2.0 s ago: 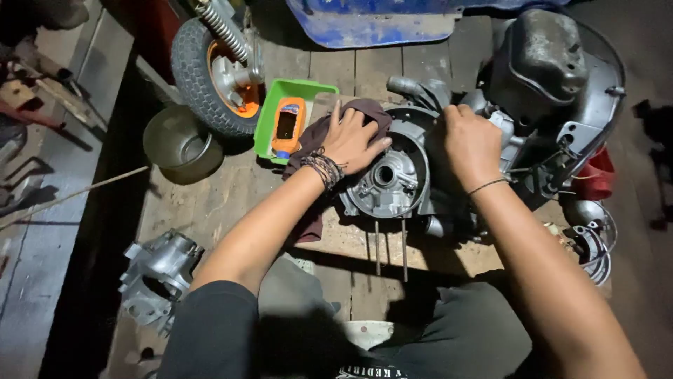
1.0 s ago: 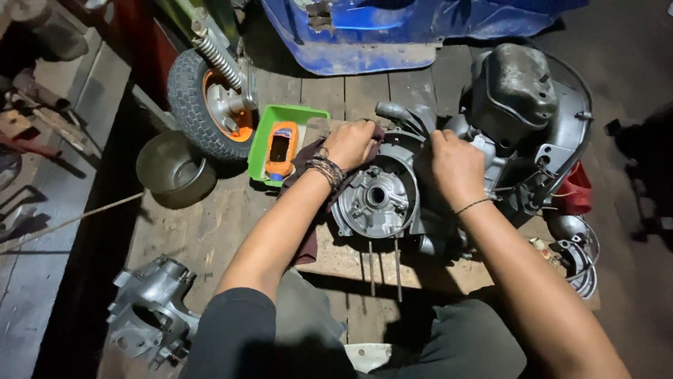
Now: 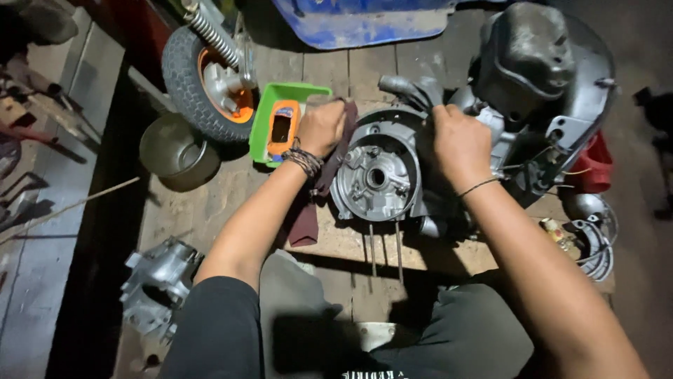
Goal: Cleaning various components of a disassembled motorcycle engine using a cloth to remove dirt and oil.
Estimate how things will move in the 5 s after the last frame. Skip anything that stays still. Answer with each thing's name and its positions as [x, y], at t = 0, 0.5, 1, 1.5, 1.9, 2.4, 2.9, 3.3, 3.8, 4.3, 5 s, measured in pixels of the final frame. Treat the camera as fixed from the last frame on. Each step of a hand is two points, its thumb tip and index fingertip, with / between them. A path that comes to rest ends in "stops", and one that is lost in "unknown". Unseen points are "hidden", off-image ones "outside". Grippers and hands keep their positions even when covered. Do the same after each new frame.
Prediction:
maroon cleaning cloth: [332, 166] [339, 167] [340, 165] [340, 168] [337, 171] [337, 173] [333, 183] [337, 175] [336, 186] [338, 186] [328, 212]
left hand: [345, 115]/[339, 118] [361, 126]/[360, 109] [367, 117]/[366, 113] [356, 127]/[357, 117] [353, 127]/[352, 122] [348, 126]/[349, 125] [322, 175]/[330, 140] [333, 150]/[333, 135] [323, 192]/[331, 159] [326, 194]/[334, 165] [328, 208]/[328, 190]

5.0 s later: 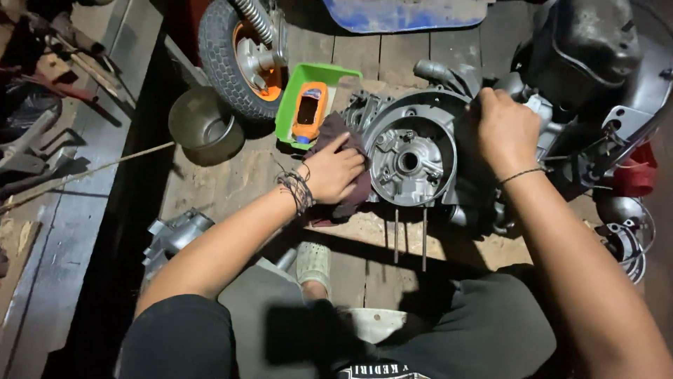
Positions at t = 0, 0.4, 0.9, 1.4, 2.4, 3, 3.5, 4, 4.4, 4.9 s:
maroon cleaning cloth: [355, 192] [333, 151] [357, 172] [341, 123] [345, 123] [346, 119] [349, 125] [354, 120] [350, 118] [383, 150]
left hand: [356, 188]/[357, 170] [357, 205]/[359, 191] [381, 139]/[381, 123] [413, 131]/[413, 122] [431, 149]/[418, 121] [429, 147]/[425, 116] [439, 134]/[425, 110] [430, 145]/[426, 119] [421, 111]/[420, 113] [425, 95]/[427, 90]

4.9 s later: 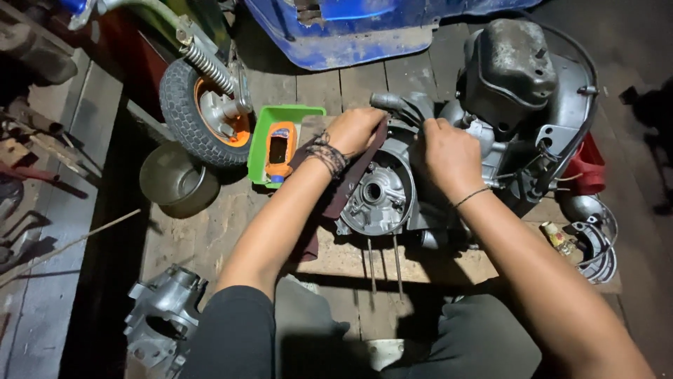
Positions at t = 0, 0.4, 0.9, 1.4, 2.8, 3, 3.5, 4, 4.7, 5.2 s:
maroon cleaning cloth: [347, 184] [348, 179] [348, 180] [349, 185] [314, 168] [308, 172] [308, 175] [303, 177] [304, 183] [303, 197]
left hand: [378, 128]/[379, 123] [374, 127]/[370, 130] [373, 130]/[371, 129] [368, 130]/[367, 131] [365, 190]/[367, 165] [354, 189]/[353, 162] [388, 176]/[382, 164] [356, 181]/[350, 166] [356, 187]/[348, 177] [349, 189]/[340, 186]
right hand: [432, 132]/[430, 136] [433, 135]/[429, 134] [434, 134]/[431, 135] [433, 133]/[432, 139] [407, 152]/[391, 129] [410, 155]/[392, 133] [412, 160]/[396, 121] [399, 166]/[384, 154] [397, 174]/[387, 132] [399, 156]/[403, 129]

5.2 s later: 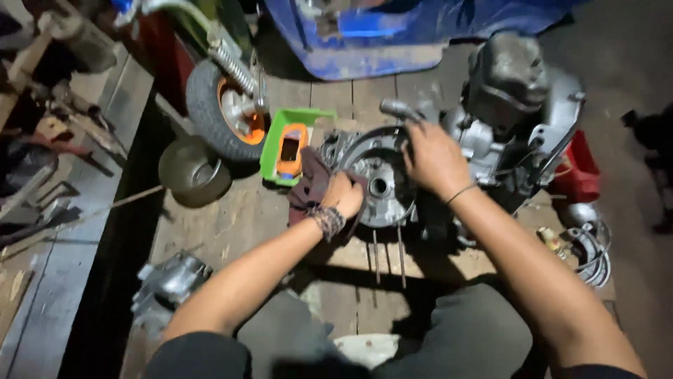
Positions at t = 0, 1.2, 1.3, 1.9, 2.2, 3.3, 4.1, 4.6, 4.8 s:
maroon cleaning cloth: [312, 187] [274, 168] [274, 166] [312, 184] [310, 184] [333, 202] [300, 187] stops
left hand: [356, 182]/[347, 180] [225, 132]/[245, 128] [260, 142]/[255, 118] [328, 243]/[335, 203] [335, 245]/[335, 210] [342, 226]/[332, 189] [353, 185]/[354, 187] [373, 164]/[350, 178] [378, 149]/[360, 163]
right hand: [404, 149]/[408, 126] [402, 152]/[406, 124] [401, 148]/[408, 121] [403, 156]/[407, 124] [403, 155]/[407, 124] [405, 159]/[407, 125] [400, 163]/[404, 126] stops

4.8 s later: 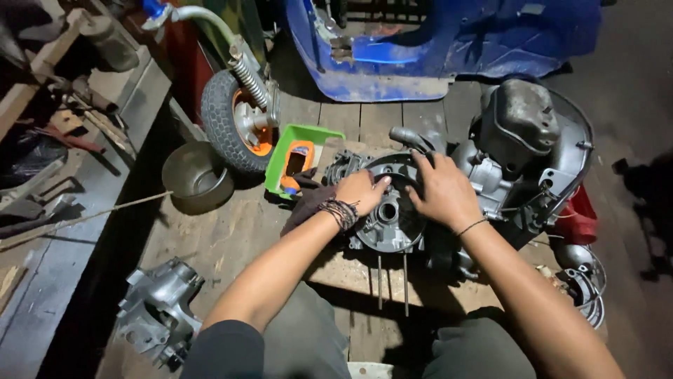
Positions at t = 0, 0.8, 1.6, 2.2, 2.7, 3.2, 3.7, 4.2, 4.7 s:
maroon cleaning cloth: [311, 203] [318, 198] [319, 195] [309, 201] [318, 193] [318, 197] [319, 197] [319, 194] [319, 191]
left hand: [391, 177]/[371, 188] [391, 179]/[375, 186] [395, 209]/[386, 177] [377, 204]/[354, 206] [398, 181]/[381, 161] [390, 201]/[360, 181] [388, 191]/[381, 179] [365, 204]/[364, 182] [381, 196]/[384, 171]
right hand: [410, 193]/[416, 155] [394, 206]/[394, 171] [400, 213]/[402, 168] [398, 215]/[401, 169] [398, 214]/[398, 170] [397, 217]/[397, 172] [409, 222]/[404, 167] [413, 230]/[404, 173] [411, 224]/[404, 173]

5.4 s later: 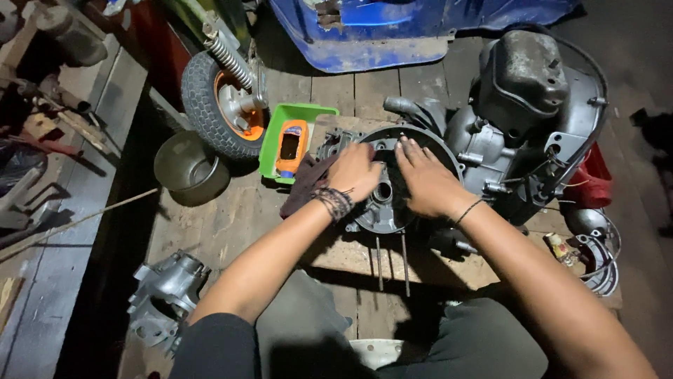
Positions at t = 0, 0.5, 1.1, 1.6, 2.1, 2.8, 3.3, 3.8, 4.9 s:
maroon cleaning cloth: [308, 179] [345, 182] [341, 182] [347, 177] [314, 178] [312, 195] [202, 151] [391, 186] [411, 213]
left hand: [378, 166]/[371, 162] [353, 171]/[364, 148] [341, 191]/[344, 180] [357, 164]/[362, 146] [343, 198]/[344, 181] [344, 235]/[353, 211] [134, 108]/[97, 63] [380, 141]/[393, 130] [352, 179]/[353, 143]
right hand: [407, 204]/[399, 149] [404, 200]/[399, 147] [406, 204]/[401, 150] [400, 199]/[399, 150] [400, 201]/[400, 151] [399, 202]/[400, 152] [398, 196]/[396, 147] [397, 159]/[404, 149] [368, 168]/[367, 155]

